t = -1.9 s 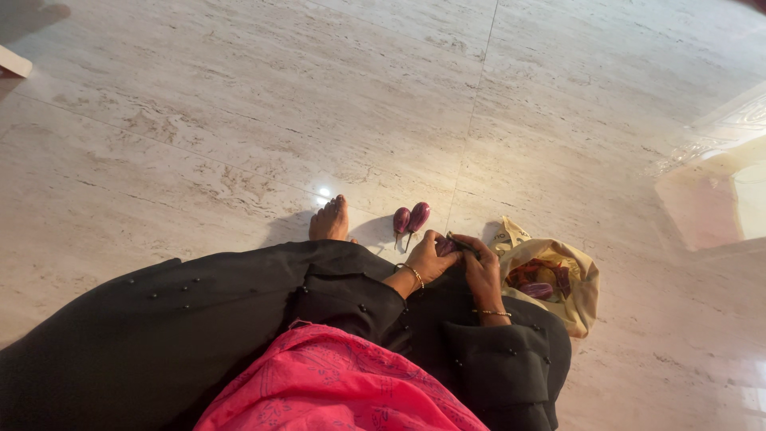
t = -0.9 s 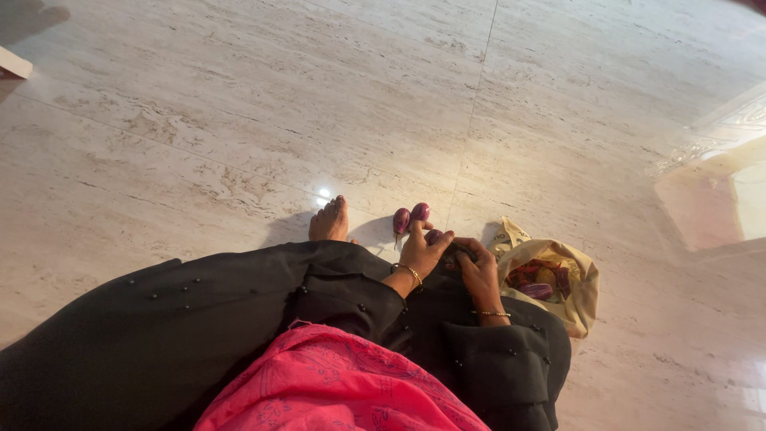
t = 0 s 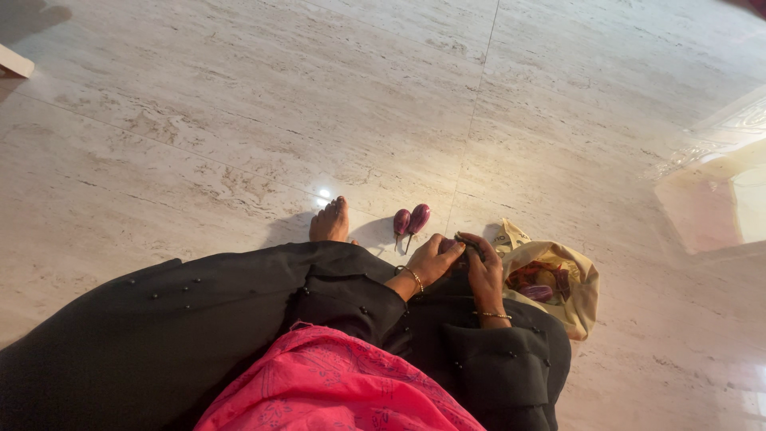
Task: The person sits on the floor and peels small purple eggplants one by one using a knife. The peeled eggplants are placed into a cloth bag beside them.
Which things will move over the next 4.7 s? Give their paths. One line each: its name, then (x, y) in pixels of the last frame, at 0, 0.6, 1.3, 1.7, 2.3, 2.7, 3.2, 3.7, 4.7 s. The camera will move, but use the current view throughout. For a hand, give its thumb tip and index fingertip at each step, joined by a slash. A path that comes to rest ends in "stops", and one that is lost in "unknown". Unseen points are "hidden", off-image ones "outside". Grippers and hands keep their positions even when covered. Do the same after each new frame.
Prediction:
left hand: (461, 246)/(449, 252) (460, 250)/(444, 240) (459, 257)/(444, 231) (455, 250)/(441, 232) (454, 245)/(439, 233) (452, 237)/(438, 233) (461, 260)/(446, 245) (453, 235)/(435, 227) (457, 234)/(466, 236)
right hand: (469, 245)/(462, 235) (466, 247)/(460, 236) (468, 248)/(463, 234) (463, 249)/(459, 235) (462, 253)/(455, 242) (461, 257)/(452, 252) (471, 251)/(464, 242) (458, 258)/(453, 251) (456, 254)/(447, 256)

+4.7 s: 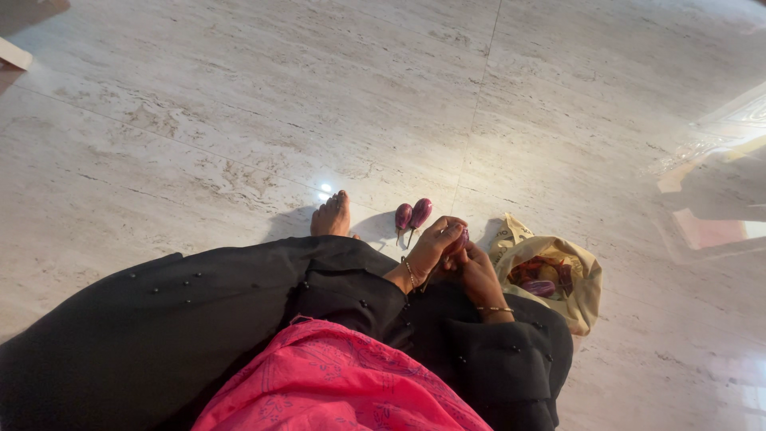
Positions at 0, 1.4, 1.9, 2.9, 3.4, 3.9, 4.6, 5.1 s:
small purple eggplant: (458, 241) (463, 241) (463, 246) (463, 245) (462, 245) (460, 243) (441, 233) (441, 234)
left hand: (458, 227)/(467, 228) (463, 228)/(481, 231) (466, 236)/(480, 239) (465, 234)/(479, 237) (464, 232)/(478, 235) (458, 231)/(464, 238) (456, 237)/(440, 227) (457, 237)/(439, 230)
right hand: (457, 246)/(447, 249) (462, 247)/(455, 246) (464, 248)/(461, 254) (464, 247)/(463, 254) (465, 244)/(463, 254) (461, 244)/(450, 243) (455, 242)/(452, 232) (459, 241)/(454, 229)

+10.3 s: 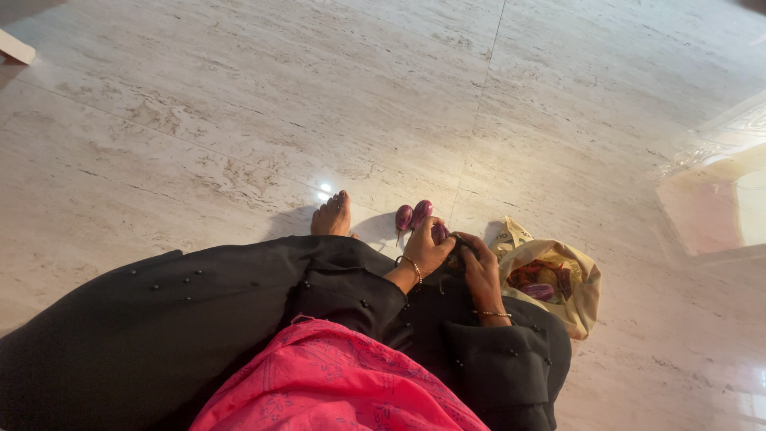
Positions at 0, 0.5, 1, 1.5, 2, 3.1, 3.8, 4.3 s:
left hand: (453, 239)/(442, 224) (460, 249)/(451, 232) (465, 249)/(457, 236) (456, 239)/(447, 227) (451, 236)/(438, 226) (457, 244)/(450, 229) (451, 246)/(451, 223) (444, 246)/(449, 227)

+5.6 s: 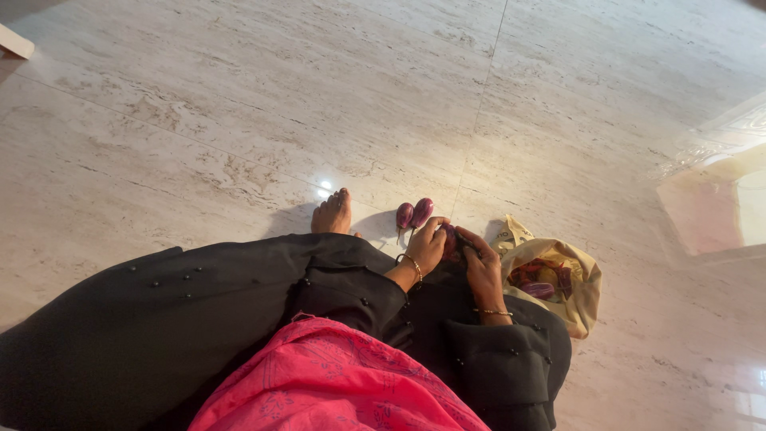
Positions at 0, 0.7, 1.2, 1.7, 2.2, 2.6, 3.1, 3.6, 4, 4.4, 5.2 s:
left hand: (444, 230)/(447, 221) (455, 240)/(442, 219) (453, 239)/(438, 217) (462, 258)/(449, 236) (454, 238)/(439, 216) (457, 246)/(446, 222) (458, 248)/(449, 225) (455, 240)/(447, 224) (451, 222)/(453, 209) (453, 217)/(454, 206) (462, 253)/(454, 234)
right hand: (465, 246)/(458, 230) (462, 246)/(456, 231) (461, 247)/(454, 231) (472, 242)/(472, 233) (463, 245)/(460, 236) (466, 242)/(461, 231) (470, 242)/(465, 228) (469, 241)/(462, 228) (464, 246)/(459, 234) (456, 249)/(446, 245) (466, 247)/(459, 231)

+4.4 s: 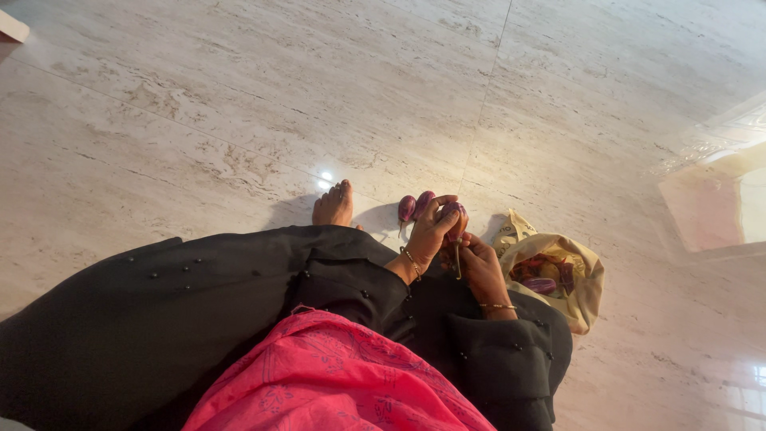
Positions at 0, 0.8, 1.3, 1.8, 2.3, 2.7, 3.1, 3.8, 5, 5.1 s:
small purple eggplant: (454, 220) (452, 239) (442, 226) (443, 228) (443, 227) (437, 223) (444, 228) stops
left hand: (457, 211)/(458, 199) (465, 247)/(457, 228) (457, 233)/(443, 214) (457, 232)/(446, 220) (459, 230)/(442, 215) (451, 226)/(439, 212) (459, 230)/(449, 219) (458, 230)/(448, 220) (449, 231)/(439, 208) (450, 233)/(442, 209)
right hand: (459, 243)/(449, 239) (469, 241)/(463, 225) (468, 240)/(461, 225) (464, 239)/(457, 226) (468, 240)/(463, 226) (463, 243)/(456, 229) (468, 239)/(462, 224) (467, 241)/(463, 225) stops

